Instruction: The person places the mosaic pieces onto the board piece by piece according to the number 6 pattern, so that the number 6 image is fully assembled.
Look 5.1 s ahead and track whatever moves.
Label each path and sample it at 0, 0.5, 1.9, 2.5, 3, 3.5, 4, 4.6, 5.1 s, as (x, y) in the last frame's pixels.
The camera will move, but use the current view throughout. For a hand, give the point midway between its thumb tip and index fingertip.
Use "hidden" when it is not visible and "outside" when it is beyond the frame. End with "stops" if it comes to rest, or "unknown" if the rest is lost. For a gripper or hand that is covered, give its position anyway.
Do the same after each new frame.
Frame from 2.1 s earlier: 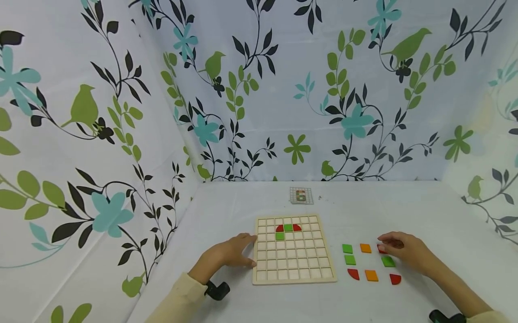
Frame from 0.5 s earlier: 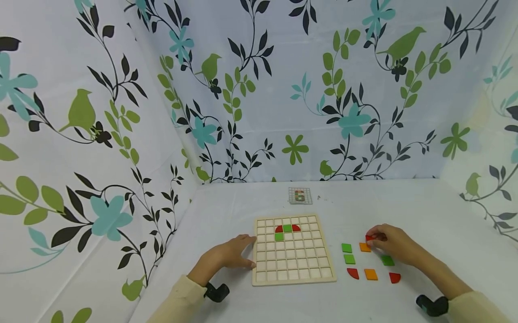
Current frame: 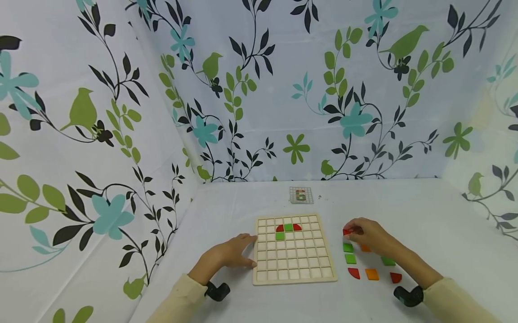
red quarter-circle tile: (347, 231) (324, 234) (299, 243) stops
right hand: (339, 234) (316, 237) (291, 245) (291, 245) (294, 240) (318, 234) (351, 235) (359, 247) (359, 248)

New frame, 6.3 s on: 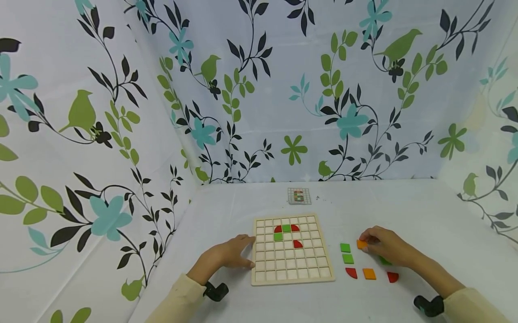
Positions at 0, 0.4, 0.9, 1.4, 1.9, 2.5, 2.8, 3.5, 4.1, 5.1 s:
orange square tile: (363, 244) (352, 235) (336, 230) (317, 230) (302, 236) (292, 243) stops
right hand: (356, 245) (346, 237) (331, 232) (312, 231) (297, 237) (287, 243) (286, 245) (282, 245) (282, 246) (303, 227)

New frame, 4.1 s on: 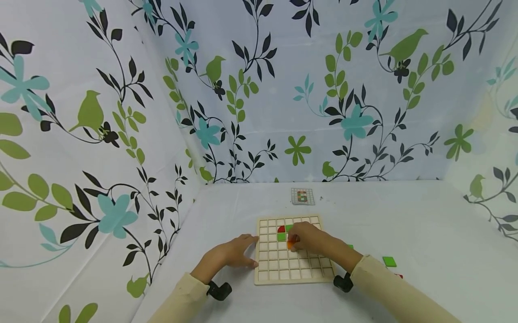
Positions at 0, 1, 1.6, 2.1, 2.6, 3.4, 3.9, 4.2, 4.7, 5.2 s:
green square tile: (349, 249) (349, 249) (349, 249) (349, 249) (349, 249) (348, 247) (348, 247) (345, 245) (321, 242) (298, 241)
right hand: (285, 246) (306, 228) (337, 236) (344, 248) (344, 248) (343, 248) (343, 248) (340, 245) (317, 242) (294, 242)

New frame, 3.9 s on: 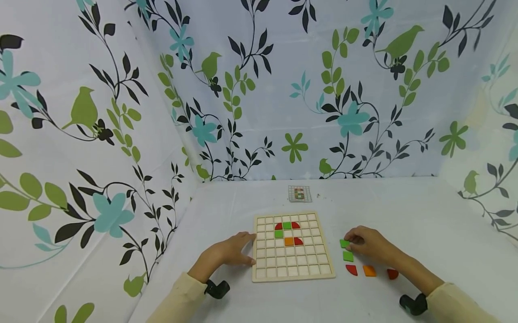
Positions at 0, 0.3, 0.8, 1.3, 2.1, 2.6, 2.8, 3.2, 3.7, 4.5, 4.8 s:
green square tile: (345, 243) (342, 241) (318, 239) (296, 238) (283, 242) stops
right hand: (340, 244) (336, 241) (314, 238) (292, 239) (279, 243) (276, 244) (275, 245) (275, 247) (275, 249) (322, 226) (350, 231)

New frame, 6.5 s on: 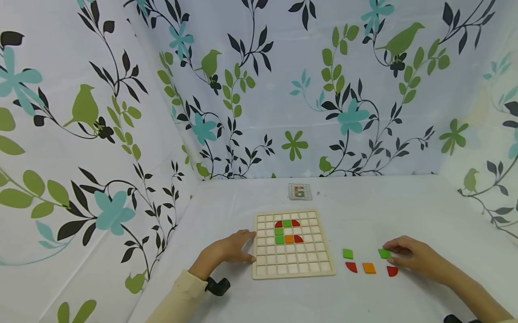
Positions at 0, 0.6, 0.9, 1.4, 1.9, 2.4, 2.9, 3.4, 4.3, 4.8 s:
green square tile: (384, 254) (385, 254) (383, 254) (374, 246) (349, 240) (320, 244) (305, 245) (303, 245) stops
right hand: (380, 254) (379, 254) (378, 254) (369, 248) (343, 242) (315, 245) (299, 247) (296, 247) stops

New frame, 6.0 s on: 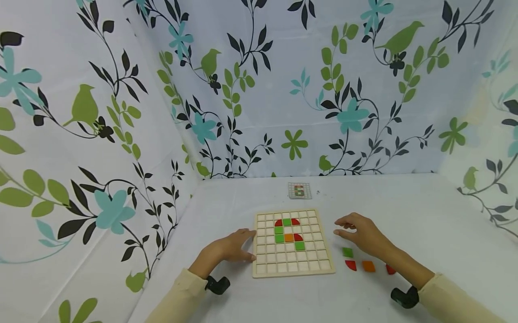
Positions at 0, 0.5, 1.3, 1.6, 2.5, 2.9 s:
right hand: (330, 229) (342, 245) (373, 257) (380, 263) (384, 269) (384, 270)

